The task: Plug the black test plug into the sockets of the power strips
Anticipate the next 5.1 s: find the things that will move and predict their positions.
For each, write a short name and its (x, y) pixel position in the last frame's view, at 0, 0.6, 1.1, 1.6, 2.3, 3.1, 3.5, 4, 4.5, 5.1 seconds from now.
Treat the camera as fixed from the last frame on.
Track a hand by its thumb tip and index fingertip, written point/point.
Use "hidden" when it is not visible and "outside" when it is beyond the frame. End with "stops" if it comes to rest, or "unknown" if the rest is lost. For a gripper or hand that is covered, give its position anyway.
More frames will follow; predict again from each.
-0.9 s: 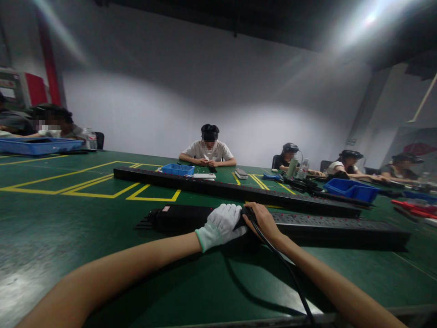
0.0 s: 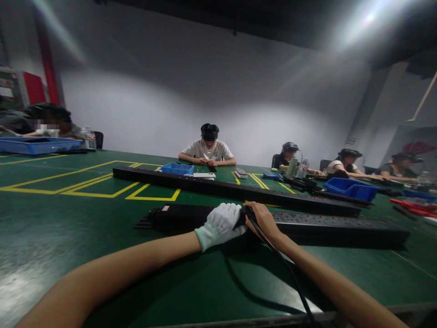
black test plug with cable: (246, 211) (246, 212) (246, 212) (246, 211) (247, 211) (263, 194) (234, 203) (233, 203) (230, 206) (231, 211)
left hand: (245, 224)/(240, 212) (245, 224)/(241, 212) (245, 224)/(241, 211) (245, 225)/(240, 212) (246, 225)/(239, 211) (239, 228)/(236, 206) (228, 228)/(226, 209) (228, 228)/(223, 210) (228, 228)/(220, 213) (229, 226)/(228, 207)
right hand: (249, 215)/(245, 207) (249, 216)/(244, 207) (249, 217)/(244, 207) (249, 216)/(245, 207) (245, 212)/(246, 206) (260, 192)/(261, 186) (230, 207)/(231, 200) (228, 206)/(229, 198) (229, 208)/(227, 200) (230, 213)/(229, 204)

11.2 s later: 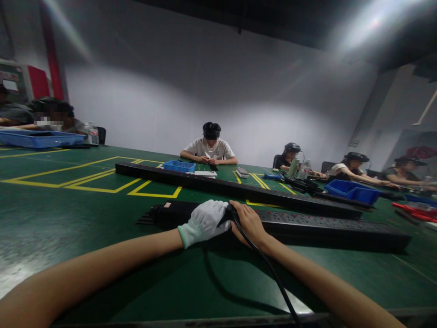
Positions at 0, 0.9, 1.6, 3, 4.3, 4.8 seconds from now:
black test plug with cable: (230, 210) (230, 211) (233, 210) (219, 208) stops
left hand: (230, 221)/(227, 209) (230, 221)/(227, 209) (230, 221)/(227, 209) (210, 224)/(210, 204) (217, 222)/(212, 206) (216, 221)/(211, 207)
right hand: (235, 222)/(230, 202) (234, 222)/(230, 203) (235, 211)/(231, 202) (218, 212)/(216, 201) (217, 218)/(216, 199) (218, 216)/(215, 199)

